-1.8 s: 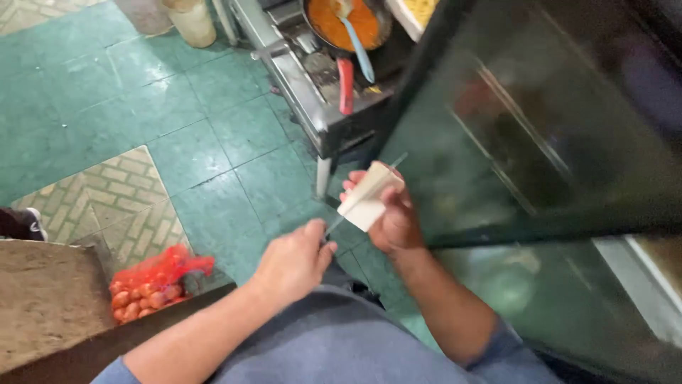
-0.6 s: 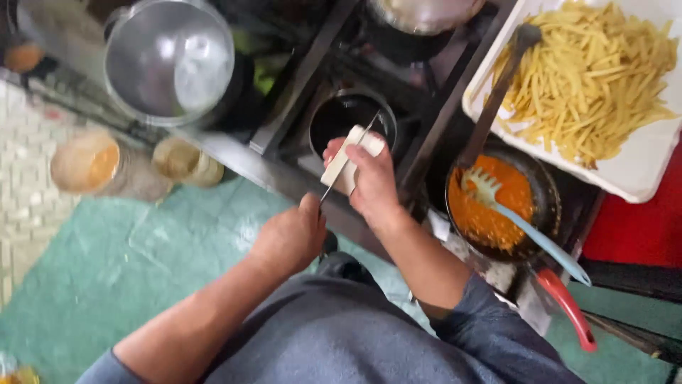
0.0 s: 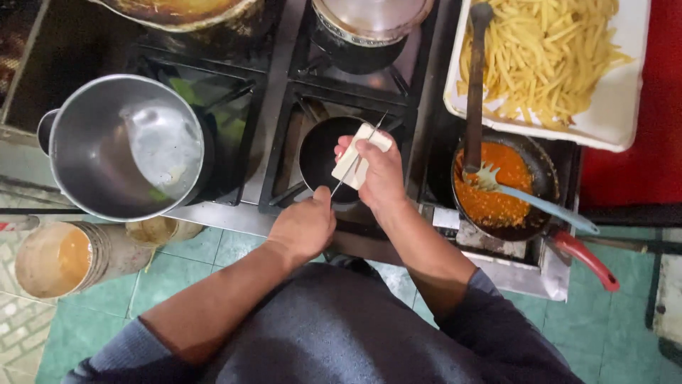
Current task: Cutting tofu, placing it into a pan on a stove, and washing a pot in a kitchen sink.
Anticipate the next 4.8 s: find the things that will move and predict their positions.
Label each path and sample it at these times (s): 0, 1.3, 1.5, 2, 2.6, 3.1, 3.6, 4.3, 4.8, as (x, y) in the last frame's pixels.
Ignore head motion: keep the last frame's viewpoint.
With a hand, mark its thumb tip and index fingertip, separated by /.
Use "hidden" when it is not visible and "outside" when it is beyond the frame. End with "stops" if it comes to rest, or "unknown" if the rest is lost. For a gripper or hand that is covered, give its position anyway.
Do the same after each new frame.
black-handled kitchen knife: (345, 175) (352, 176) (353, 176) (352, 175) (354, 175) (357, 173) (354, 164) (339, 163) (337, 167)
left hand: (332, 214)/(319, 208) (336, 210)/(322, 201) (336, 214)/(322, 206) (337, 216)/(323, 208) (340, 216)/(327, 207) (341, 209)/(329, 199) (337, 205)/(331, 189) (325, 198)/(313, 191) (320, 201)/(312, 196)
right hand: (360, 145)/(362, 133) (404, 136)/(361, 124) (379, 143)/(358, 125) (360, 151)/(355, 128) (366, 148)/(361, 121) (383, 137)/(369, 120) (383, 132)/(360, 115) (370, 135)/(357, 125) (356, 140)/(348, 131)

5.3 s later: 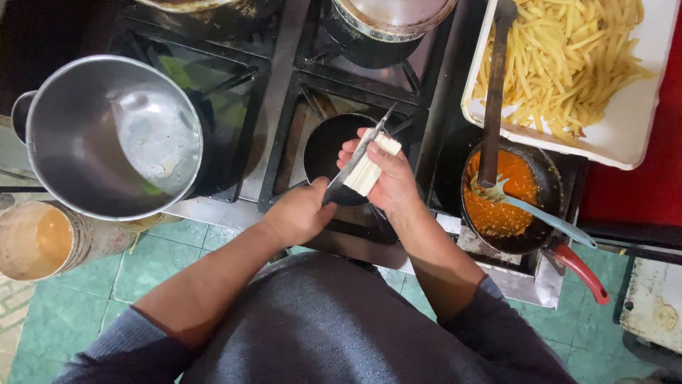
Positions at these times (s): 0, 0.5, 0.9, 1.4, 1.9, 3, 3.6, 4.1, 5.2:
black-handled kitchen knife: (347, 170) (343, 168) (331, 171) (326, 184) (298, 176) (254, 201) (255, 204) (257, 204) (251, 206)
white tofu: (371, 163) (373, 163) (372, 159) (333, 168) (349, 137) (344, 162) (349, 159) (346, 158) (341, 163)
left hand: (333, 207)/(320, 196) (328, 205)/(317, 192) (316, 203)/(309, 194) (304, 203)/(307, 195) (275, 217)/(273, 203) (243, 247)/(238, 225) (246, 252)/(238, 228) (247, 252)/(239, 227) (244, 256)/(235, 230)
right hand: (373, 147)/(364, 132) (366, 150)/(367, 139) (359, 155)/(367, 143) (341, 165)/(341, 152) (352, 142)/(357, 126) (344, 155)/(342, 132) (370, 157)/(372, 145) (349, 155)/(352, 137) (348, 138)/(337, 134)

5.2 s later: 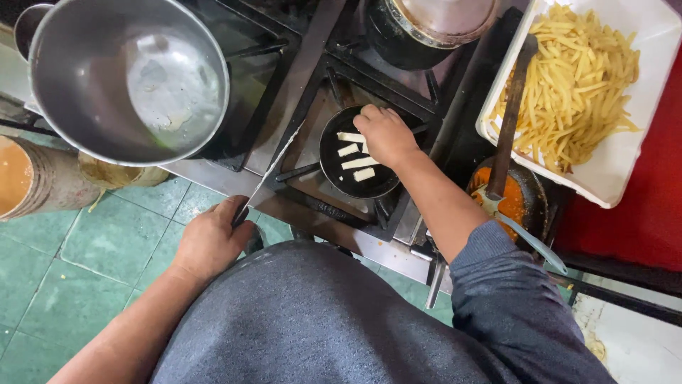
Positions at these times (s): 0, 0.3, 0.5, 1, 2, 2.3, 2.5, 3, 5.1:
black-handled kitchen knife: (265, 177) (246, 196) (241, 195) (276, 167) (470, 301) (409, 266) (340, 245) outside hidden
white tofu: (357, 154) (361, 149) (361, 151) (416, 145) stops
left hand: (249, 226)/(244, 199) (233, 244)/(229, 215) (228, 247)/(220, 220) (265, 219)/(266, 204) (348, 287)/(348, 262) (275, 299)/(271, 272) (200, 318)/(195, 290) outside outside
right hand: (368, 131)/(358, 124) (377, 124)/(365, 118) (379, 136)/(367, 129) (318, 214)/(326, 200) (463, 344)/(475, 336) (422, 309)/(433, 295) (356, 286)/(363, 266) (23, 305)/(13, 274) outside

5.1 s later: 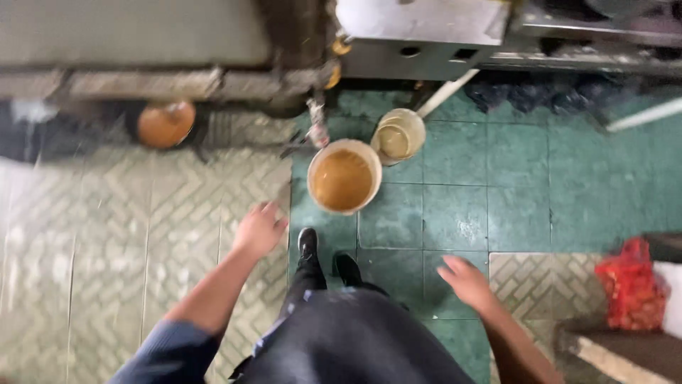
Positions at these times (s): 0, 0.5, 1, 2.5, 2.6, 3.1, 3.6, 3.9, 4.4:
thin wire lighting rod: hidden (335, 138) (318, 129) hidden hidden hidden outside outside outside
stove burner knob: hidden hidden hidden hidden hidden (611, 82) (585, 88) (589, 85) (596, 81)
left hand: (285, 222)/(275, 203) (328, 131)/(314, 133) (300, 144)/(288, 144) outside outside outside outside outside outside

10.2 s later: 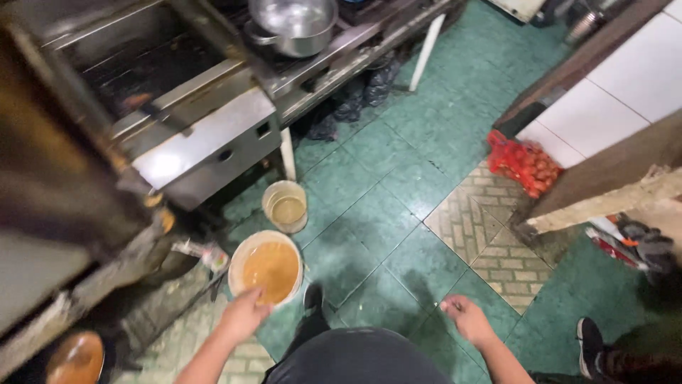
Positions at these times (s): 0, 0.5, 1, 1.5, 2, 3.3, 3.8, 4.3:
steel pot with loop handle: (293, 19) outside (368, 69) (612, 238) outside outside outside outside
left hand: (270, 306)/(261, 288) (290, 64)/(279, 45) (355, 103)/(349, 89) (573, 257)/(557, 247) outside outside outside outside

